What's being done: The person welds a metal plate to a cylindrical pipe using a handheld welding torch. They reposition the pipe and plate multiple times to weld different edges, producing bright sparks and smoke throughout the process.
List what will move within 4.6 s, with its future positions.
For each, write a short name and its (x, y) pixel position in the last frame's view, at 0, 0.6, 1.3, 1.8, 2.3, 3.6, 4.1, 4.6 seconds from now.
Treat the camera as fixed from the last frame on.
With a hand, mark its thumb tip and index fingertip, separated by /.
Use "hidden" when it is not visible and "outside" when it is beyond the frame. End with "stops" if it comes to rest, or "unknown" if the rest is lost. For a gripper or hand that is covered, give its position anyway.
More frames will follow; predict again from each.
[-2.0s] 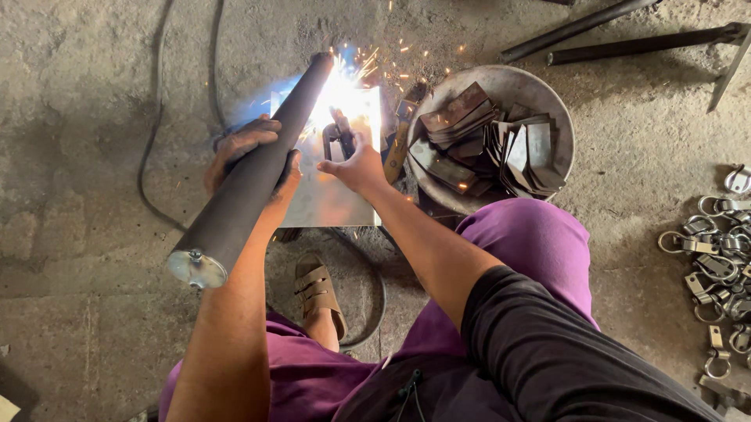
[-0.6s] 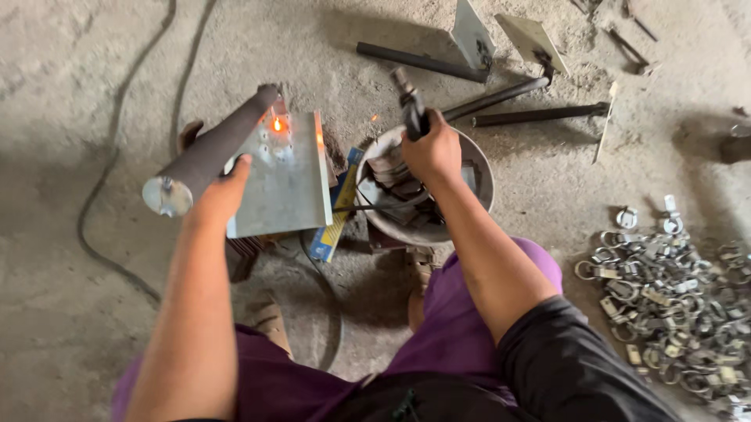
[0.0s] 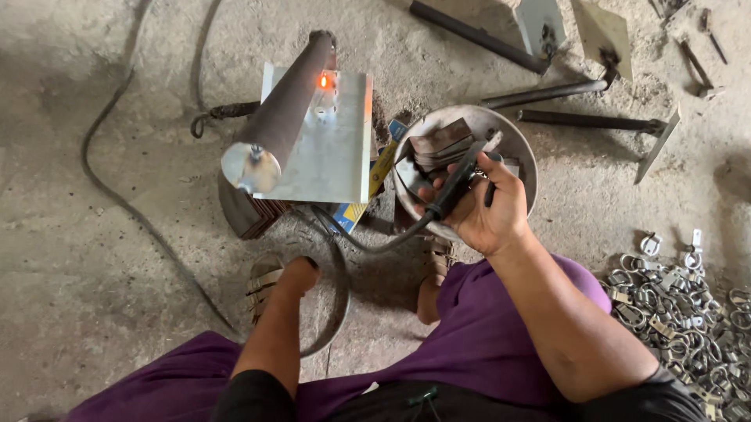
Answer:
dark metal pipe with attached plate: (296, 96) (296, 96) (296, 96) (296, 96) (296, 96) (296, 96) (296, 96) (391, 114)
black welding electrode holder: (464, 178) (460, 175) (452, 183) (455, 190) (460, 198) (439, 231) (438, 193) (409, 206)
thin welding rod: hidden hidden (265, 273) (252, 356) (408, 208) (344, 178) (381, 146) (378, 144)
left hand: (317, 268)/(315, 270) (329, 249)/(326, 243) (216, 276)/(212, 268) (109, 362)/(111, 338) (382, 258)/(378, 242) (255, 213)/(250, 199) (334, 159)/(305, 78) (432, 140)/(440, 90)
right hand: (483, 156)/(451, 171) (477, 161)/(448, 167) (450, 181)/(434, 183) (457, 181)/(438, 193) (446, 221)/(447, 204) (441, 253)/(420, 231) (420, 218)/(423, 193) (398, 245)/(424, 192)

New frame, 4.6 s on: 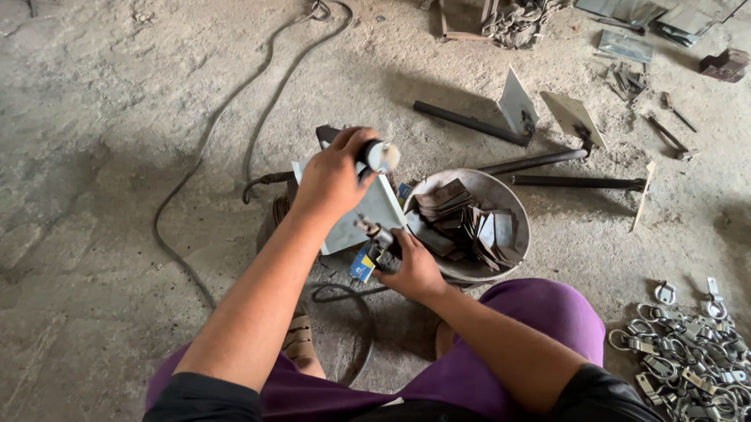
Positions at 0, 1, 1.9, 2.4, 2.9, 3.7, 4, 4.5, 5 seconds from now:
dark metal pipe with attached plate: (350, 158) (367, 157) stops
black welding electrode holder: (383, 240) (386, 227) (371, 255) (372, 255) (376, 254) (372, 254) (373, 252) (375, 250) (371, 255)
thin welding rod: (355, 194) (347, 188) (335, 217) (334, 215) (337, 215) (330, 215) (332, 213) (336, 213) (326, 214)
left hand: (378, 172)/(373, 135) (240, 180)/(237, 181) (250, 184)/(246, 184) (256, 188)/(250, 187) stops
right hand: (376, 274)/(394, 229) (372, 260)/(392, 214) (384, 280)/(374, 239) (381, 278)/(374, 237) (388, 278)/(378, 237) (386, 274)/(373, 237) (386, 272)/(375, 236) (387, 274)/(377, 235) (383, 273)/(371, 238)

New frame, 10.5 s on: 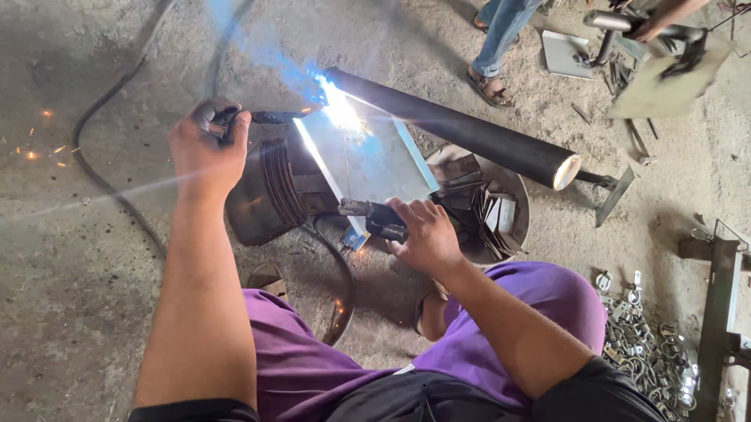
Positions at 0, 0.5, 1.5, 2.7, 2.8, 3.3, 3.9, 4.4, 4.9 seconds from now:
dark metal pipe with attached plate: (415, 113) (415, 113) (415, 113) (280, 99) (278, 113) (263, 128) (267, 130) (295, 127) (295, 135)
black welding electrode holder: (380, 217) (380, 219) (396, 218) (526, 204) (538, 208) (444, 188) (461, 158) (470, 164) (452, 175)
thin welding rod: (347, 165) (343, 166) hidden (502, 112) (529, 114) (400, 129) (411, 101) (423, 112) (410, 127)
left hand: (244, 115)/(234, 112) (246, 115)/(235, 114) (355, 129)/(378, 73) (192, 53)/(129, 49) (185, 86)/(144, 84) (166, 107)/(129, 114) (207, 122)/(184, 131) (250, 112)/(230, 112) (234, 135)/(207, 131)
right hand: (391, 242)/(390, 201) (390, 242)/(388, 202) (387, 247)/(405, 201) (490, 213)/(528, 193) (491, 220)/(535, 194) (420, 216)/(462, 170) (425, 187)/(455, 158) (436, 194)/(479, 161) (423, 203)/(460, 170)

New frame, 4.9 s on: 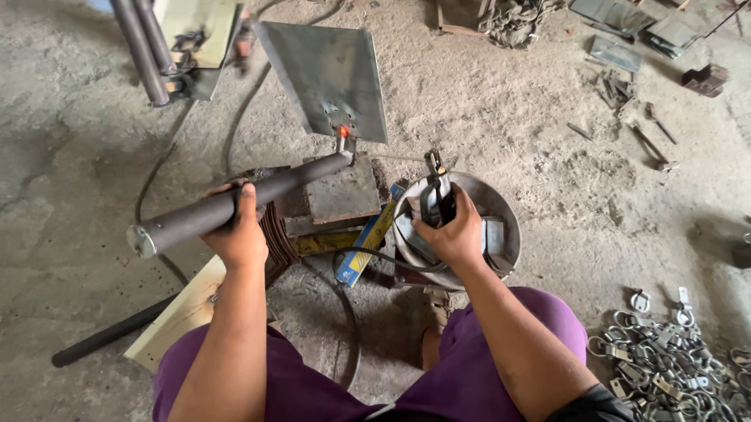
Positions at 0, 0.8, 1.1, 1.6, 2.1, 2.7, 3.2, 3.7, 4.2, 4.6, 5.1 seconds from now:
dark metal pipe with attached plate: (287, 179) (284, 190) (282, 190) stops
black welding electrode holder: (439, 191) (431, 187) (425, 189) (424, 187) (426, 181) (420, 189) stops
thin welding rod: (393, 157) (391, 153) (389, 156) (387, 158) (389, 147) (383, 158) (383, 156) (380, 157) (387, 158) (379, 157) (377, 159)
left hand: (248, 188)/(228, 189) (247, 198)/(227, 200) (238, 196)/(213, 201) (229, 197)/(201, 201) (228, 192)/(199, 197) (232, 193)/(209, 195) (229, 195)/(206, 200) (229, 195)/(207, 199) (225, 197)/(192, 198) (229, 197)/(204, 201) (227, 197)/(204, 201)
right hand: (416, 220)/(447, 186) (409, 216)/(442, 183) (404, 218)/(434, 184) (400, 217)/(426, 187) (403, 215)/(427, 182) (400, 220)/(433, 183) (403, 221)/(432, 185) (398, 221)/(429, 184) (398, 224)/(422, 187) (395, 222)/(425, 187) (398, 222)/(428, 184)

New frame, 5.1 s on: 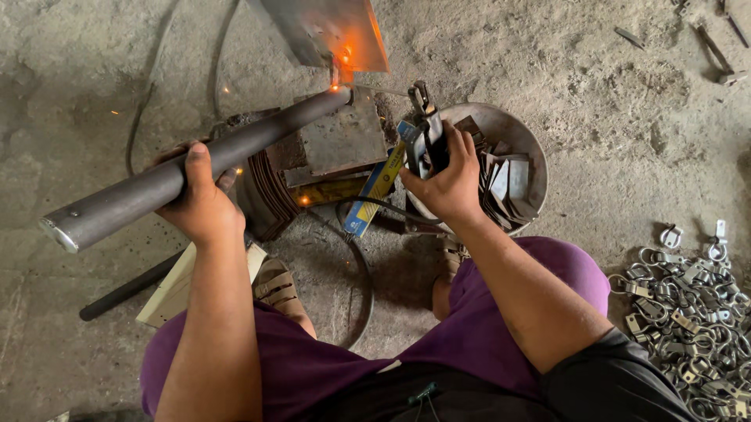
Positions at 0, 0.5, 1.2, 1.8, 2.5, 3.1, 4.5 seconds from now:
dark metal pipe with attached plate: (256, 136) (256, 134) (251, 135) (243, 152) (255, 156) (258, 151) (263, 136)
black welding electrode holder: (428, 128) (437, 123) (434, 119) (432, 133) (433, 135) (428, 137) (418, 152)
thin welding rod: (380, 90) (393, 84) (388, 76) (386, 88) (384, 101) (378, 102) (379, 115)
left hand: (198, 148)/(172, 152) (201, 145)/(177, 148) (210, 149)/(183, 150) (235, 169)/(208, 156) (249, 170)/(222, 161) (247, 165)/(218, 156) (260, 139)/(234, 128)
right hand: (406, 170)/(443, 123) (410, 166)/(444, 125) (408, 162)/(443, 119) (412, 176)/(444, 116) (415, 175)/(447, 122) (413, 177)/(445, 120) (404, 186)/(432, 140)

